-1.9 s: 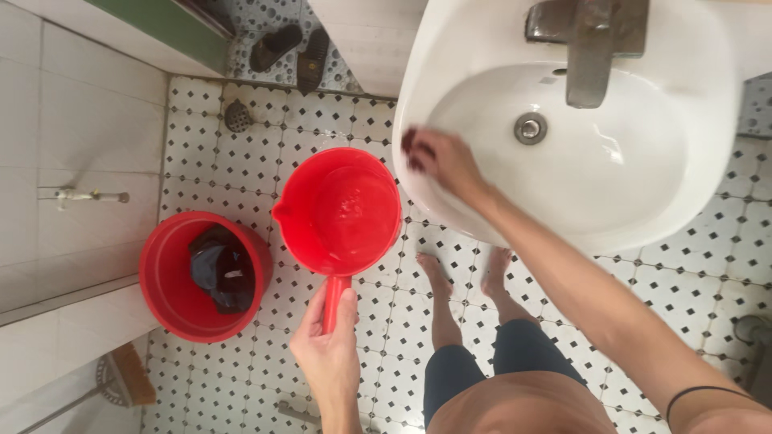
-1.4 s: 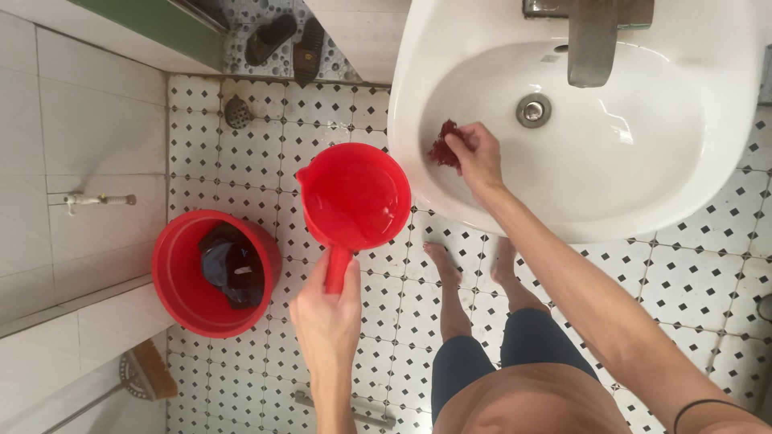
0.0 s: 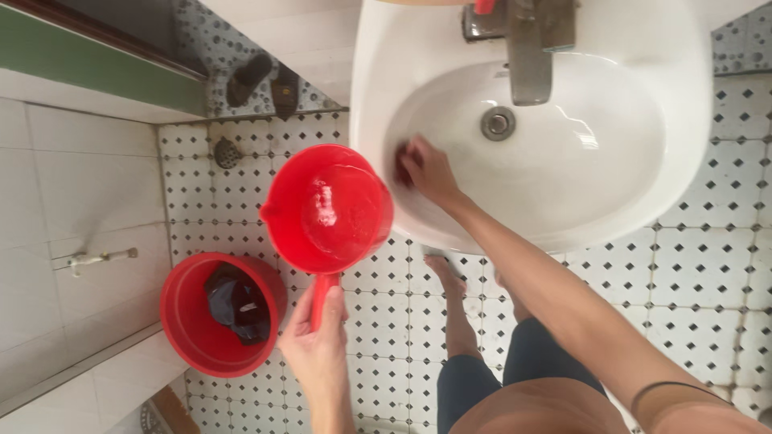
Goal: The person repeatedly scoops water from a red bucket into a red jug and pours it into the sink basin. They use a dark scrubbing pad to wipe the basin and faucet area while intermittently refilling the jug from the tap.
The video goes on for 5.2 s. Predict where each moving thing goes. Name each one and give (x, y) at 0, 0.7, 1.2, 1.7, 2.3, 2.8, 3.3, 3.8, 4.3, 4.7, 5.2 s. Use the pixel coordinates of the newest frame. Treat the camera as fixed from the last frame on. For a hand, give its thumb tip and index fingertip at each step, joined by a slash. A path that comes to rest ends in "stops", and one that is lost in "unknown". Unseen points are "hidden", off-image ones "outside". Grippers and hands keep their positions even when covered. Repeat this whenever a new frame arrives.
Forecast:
red plastic water scoop with handle: (328, 210) (345, 215) (349, 200) (351, 202) (358, 196) (443, 152) (497, 123) (492, 134) (484, 138) (471, 135) (481, 143)
dark red mesh scrubbing pad: (404, 165) (406, 123) (420, 110) (407, 123) (426, 141) (555, 151) (614, 100) (604, 76) (626, 161) (615, 175) (610, 187)
metal faucet lever: (526, 14) (526, 14) (526, 14) (526, 14) (526, 14) (526, 14) (526, 14) (512, 30) stops
left hand: (336, 288)/(330, 272) (355, 292)/(348, 280) (360, 281)/(351, 266) (360, 283)/(348, 265) (367, 276)/(358, 260) (437, 211)/(427, 200) (478, 175)/(463, 163) (471, 183)/(456, 172) (456, 168)/(443, 159) (493, 95)/(493, 107) (466, 188)/(445, 182)
right hand: (408, 162)/(413, 162) (408, 110)/(412, 116) (428, 103)/(431, 106) (421, 97)/(425, 99) (434, 134)/(438, 134) (566, 131)/(561, 126) (649, 53)/(621, 64) (649, 21)/(617, 32) (647, 129)/(624, 131) (637, 144)/(619, 143) (633, 159)/(614, 160)

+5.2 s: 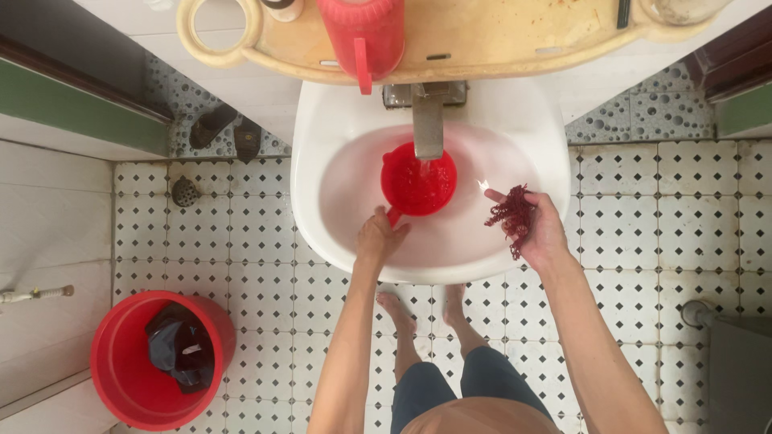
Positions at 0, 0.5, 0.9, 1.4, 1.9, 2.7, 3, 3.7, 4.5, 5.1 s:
red plastic water scoop with handle: (419, 180) (494, 158) (507, 142) (421, 195) (417, 186) (412, 185) (412, 185) (412, 185) (412, 186) (417, 190)
dark red mesh scrubbing pad: (514, 217) (559, 239) (562, 238) (552, 243) (551, 228) (546, 223) (542, 224) (546, 222) (532, 221) (534, 222)
left hand: (405, 217)/(388, 211) (489, 198)/(484, 217) (501, 183)/(494, 202) (413, 233)/(403, 238) (403, 230)/(389, 230) (344, 185)/(339, 175) (320, 193)/(317, 170) (439, 151)/(451, 159) (402, 223)/(386, 226) (448, 89)/(451, 108)
right hand: (529, 195)/(516, 196) (575, 217)/(561, 213) (582, 219)/(568, 215) (570, 223)/(554, 220) (567, 207)/(553, 207) (564, 203)/(547, 198) (560, 205)/(541, 197) (561, 200)/(545, 196) (552, 200)/(537, 196) (553, 199)/(539, 197)

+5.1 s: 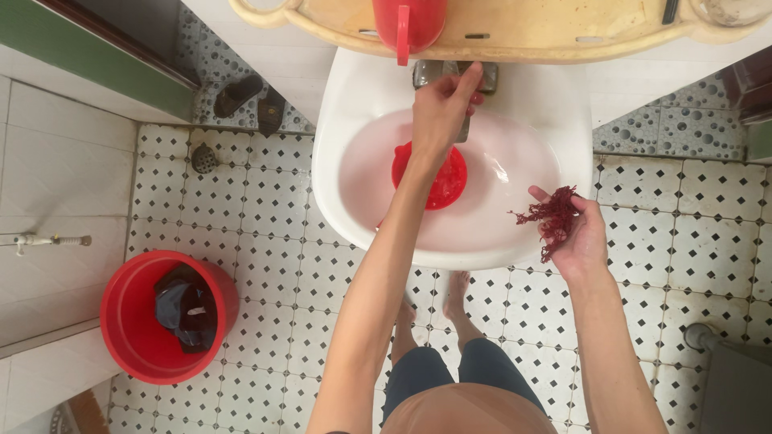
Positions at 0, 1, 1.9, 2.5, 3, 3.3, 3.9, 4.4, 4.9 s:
red plastic water scoop with handle: (434, 176) (434, 176) (423, 166) (395, 163) (310, 202) (287, 201) (281, 178) (290, 187) (306, 186)
dark red mesh scrubbing pad: (552, 218) (552, 217) (555, 219) (508, 202) (384, 216) (363, 137) (369, 146) (360, 182) (373, 138)
left hand: (477, 70)/(478, 91) (467, 79)/(466, 94) (417, 203)/(401, 221) (384, 207)/(370, 219) (308, 252)/(293, 271) (284, 255)/(272, 267) (291, 234)/(283, 249) (297, 244)/(290, 256) (310, 245)/(304, 254)
right hand: (575, 196)/(560, 193) (575, 199)/(561, 197) (574, 198)/(558, 191) (516, 182)/(511, 179) (377, 217)/(375, 207) (359, 141)/(365, 136) (369, 153)/(373, 152) (357, 159)/(362, 154) (366, 143)/(374, 143)

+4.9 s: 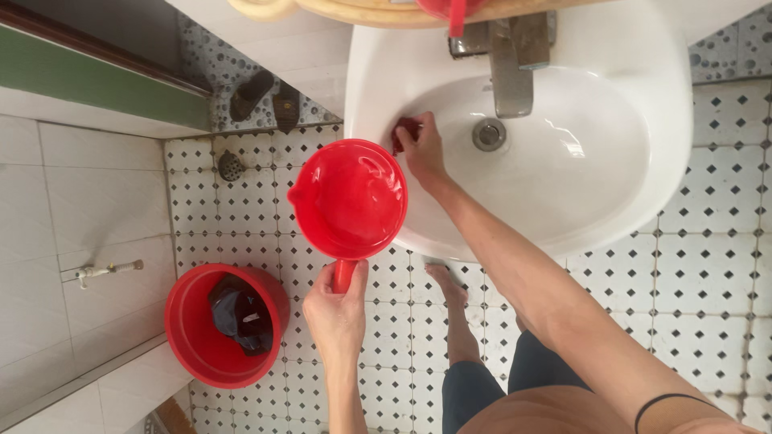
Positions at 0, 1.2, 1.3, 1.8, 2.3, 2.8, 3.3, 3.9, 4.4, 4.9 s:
red plastic water scoop with handle: (350, 200) (410, 211) (409, 223) (439, 251) (458, 227) (453, 203) (454, 202) (467, 208) (528, 195) (564, 167)
dark red mesh scrubbing pad: (404, 133) (568, 207) (552, 219) (512, 244) (538, 220) (567, 199) (567, 200) (614, 169) (610, 155) (608, 124)
left hand: (361, 262)/(354, 269) (403, 269)/(384, 269) (397, 278)/(381, 277) (409, 296)/(391, 294) (424, 270)/(408, 266) (424, 256)/(408, 254) (427, 257)/(413, 253) (443, 263)/(427, 263) (499, 248)/(481, 244) (529, 219)/(507, 221)
right hand: (398, 139)/(406, 137) (562, 209)/(564, 202) (547, 217)/(553, 209) (507, 242)/(518, 235) (542, 213)/(544, 207) (569, 202)/(572, 194) (571, 205)/(574, 197) (609, 185)/(609, 174) (624, 172)/(628, 158) (611, 142)/(619, 134)

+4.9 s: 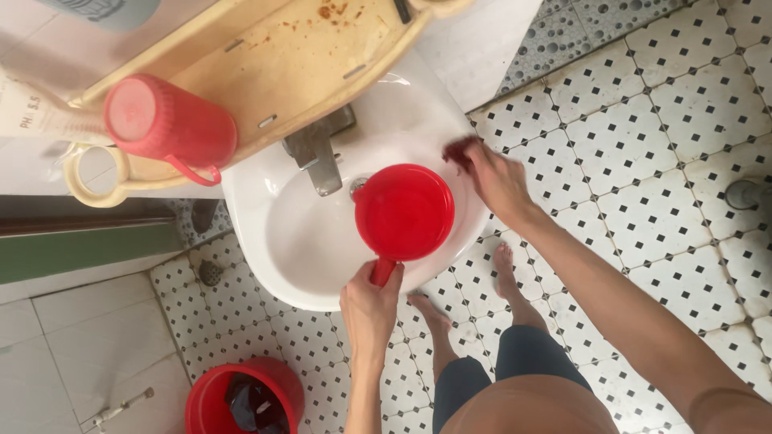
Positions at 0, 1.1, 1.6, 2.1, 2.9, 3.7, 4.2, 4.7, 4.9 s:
red plastic water scoop with handle: (404, 213) (420, 199) (426, 198) (426, 215) (420, 204) (424, 184) (413, 204) stops
dark red mesh scrubbing pad: (460, 152) (453, 109) (477, 145) (460, 126) (467, 136) (460, 142) (445, 116) (470, 151) (457, 132)
left hand: (397, 264)/(387, 268) (419, 256)/(408, 259) (426, 252)/(416, 258) (426, 267)/(418, 276) (416, 258)/(409, 262) (424, 234)/(413, 244) (416, 256)/(406, 261) stops
right hand: (469, 165)/(471, 157) (478, 136)/(471, 124) (475, 143)/(475, 134) (480, 144)/(478, 137) (482, 152)/(480, 143) (465, 142)/(468, 136) (467, 136)/(463, 134) (479, 154)/(476, 143) (479, 154)/(475, 146)

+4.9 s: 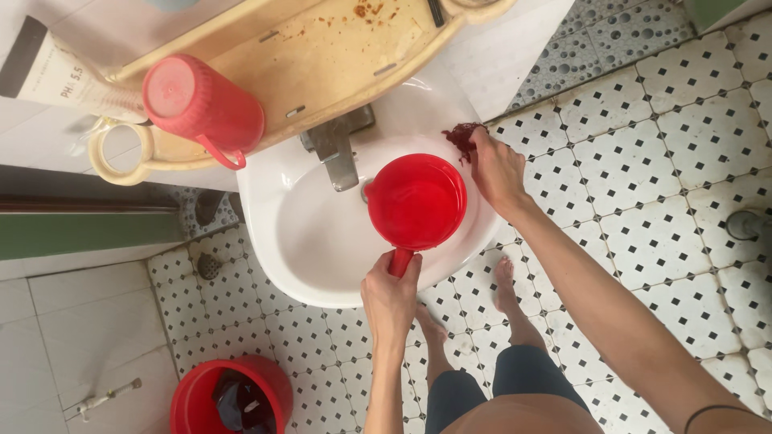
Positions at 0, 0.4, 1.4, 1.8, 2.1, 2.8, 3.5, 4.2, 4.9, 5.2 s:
red plastic water scoop with handle: (416, 203) (419, 214) (423, 213) (419, 216) (420, 216) (419, 196) (422, 187) (400, 217) (404, 211) (407, 210)
dark red mesh scrubbing pad: (462, 139) (460, 134) (461, 138) (460, 137) (450, 134) (421, 119) (417, 116) (404, 104) stops
left hand: (414, 257)/(404, 258) (418, 271)/(407, 270) (422, 269)/(412, 267) (419, 271)/(409, 270) (422, 267)/(411, 268) (423, 245)/(420, 253) (421, 229)/(416, 245) (414, 279)/(407, 276) (414, 274)/(407, 272) (416, 269)/(410, 268)
right hand: (482, 162)/(479, 154) (482, 158)/(479, 152) (479, 158)/(477, 153) (477, 157)/(476, 151) (470, 150)/(467, 145) (437, 134)/(435, 125) (418, 150)/(431, 131) (423, 119)/(420, 102) (417, 114)/(416, 106) (419, 110)/(419, 97)

